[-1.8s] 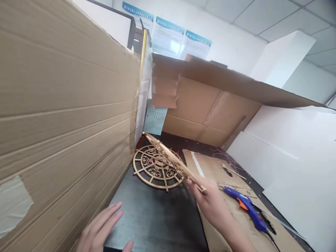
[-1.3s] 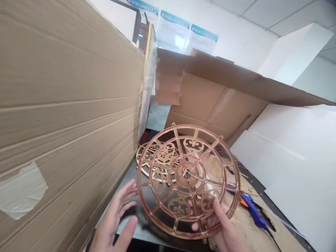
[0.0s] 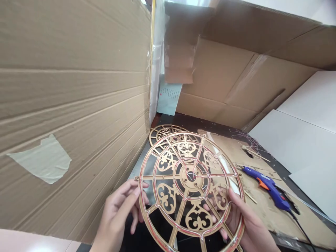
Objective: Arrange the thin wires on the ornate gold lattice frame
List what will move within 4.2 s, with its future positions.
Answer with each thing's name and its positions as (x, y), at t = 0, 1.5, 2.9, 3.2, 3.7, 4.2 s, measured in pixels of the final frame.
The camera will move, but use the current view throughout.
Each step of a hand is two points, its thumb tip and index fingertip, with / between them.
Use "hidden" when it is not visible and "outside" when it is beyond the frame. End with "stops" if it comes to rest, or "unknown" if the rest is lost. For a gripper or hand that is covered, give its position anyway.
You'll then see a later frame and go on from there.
ornate round gold lattice frame with thin wires: (191, 178) (196, 192) (198, 188) (199, 187) (196, 193) (194, 198)
left hand: (139, 188)/(143, 182) (143, 194)/(144, 195) (143, 196)/(142, 199) (143, 195)/(141, 193) (146, 195)/(145, 195) (152, 202)/(145, 198)
right hand: (224, 191)/(211, 193) (234, 204)/(221, 207) (239, 197)/(222, 202) (240, 197)/(221, 202) (238, 201)/(219, 203) (238, 208)/(227, 211)

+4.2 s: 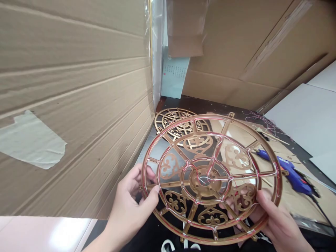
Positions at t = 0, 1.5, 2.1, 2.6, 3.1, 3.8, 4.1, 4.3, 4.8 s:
ornate round gold lattice frame with thin wires: (204, 181) (197, 205) (196, 208) (195, 208) (194, 206) (192, 201) (191, 200) (191, 201) (191, 204)
left hand: (161, 184)/(153, 181) (156, 178)/(147, 172) (156, 183)/(149, 177) (154, 184)/(149, 175) (154, 187)/(147, 166) (167, 187)/(147, 156) (168, 185)/(146, 156) (166, 185)/(145, 155) (167, 195)/(183, 176)
right hand: (254, 191)/(240, 193) (246, 195)/(227, 191) (246, 198)/(230, 209) (245, 199)/(224, 203) (245, 197)/(227, 207) (244, 201)/(217, 200) (240, 205)/(228, 221) (241, 203)/(235, 224) (238, 196)/(227, 203)

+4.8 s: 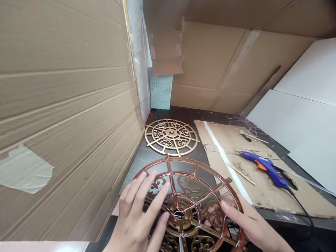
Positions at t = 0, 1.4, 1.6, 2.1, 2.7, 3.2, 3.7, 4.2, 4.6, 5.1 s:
ornate round gold lattice frame with thin wires: (179, 213) (180, 215) (180, 214) (180, 213) (179, 215) (178, 216) (176, 216) (174, 215) (173, 213) (172, 211)
left hand: (156, 208)/(168, 186) (167, 213)/(173, 198) (168, 212)/(174, 198) (171, 213)/(176, 197) (170, 214)/(172, 198) (164, 206)/(164, 188) (162, 204)/(162, 191) (160, 203)/(160, 191) (164, 201)/(165, 184) (182, 221)/(186, 205)
right hand: (220, 200)/(215, 208) (218, 197)/(209, 210) (217, 197)/(211, 210) (217, 197)/(211, 211) (217, 198)/(211, 211) (215, 204)/(211, 212) (211, 212)/(211, 232) (208, 216)/(209, 229) (206, 198)/(200, 204) (204, 194)/(197, 180)

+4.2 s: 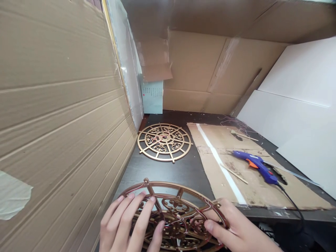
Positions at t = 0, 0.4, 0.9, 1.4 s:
left hand: (154, 214)/(153, 202) (158, 211)/(158, 193) (178, 231)/(180, 212) (179, 231)/(181, 211)
right hand: (202, 223)/(205, 236) (200, 203)/(195, 210) (198, 199)/(192, 185) (199, 200)/(192, 190)

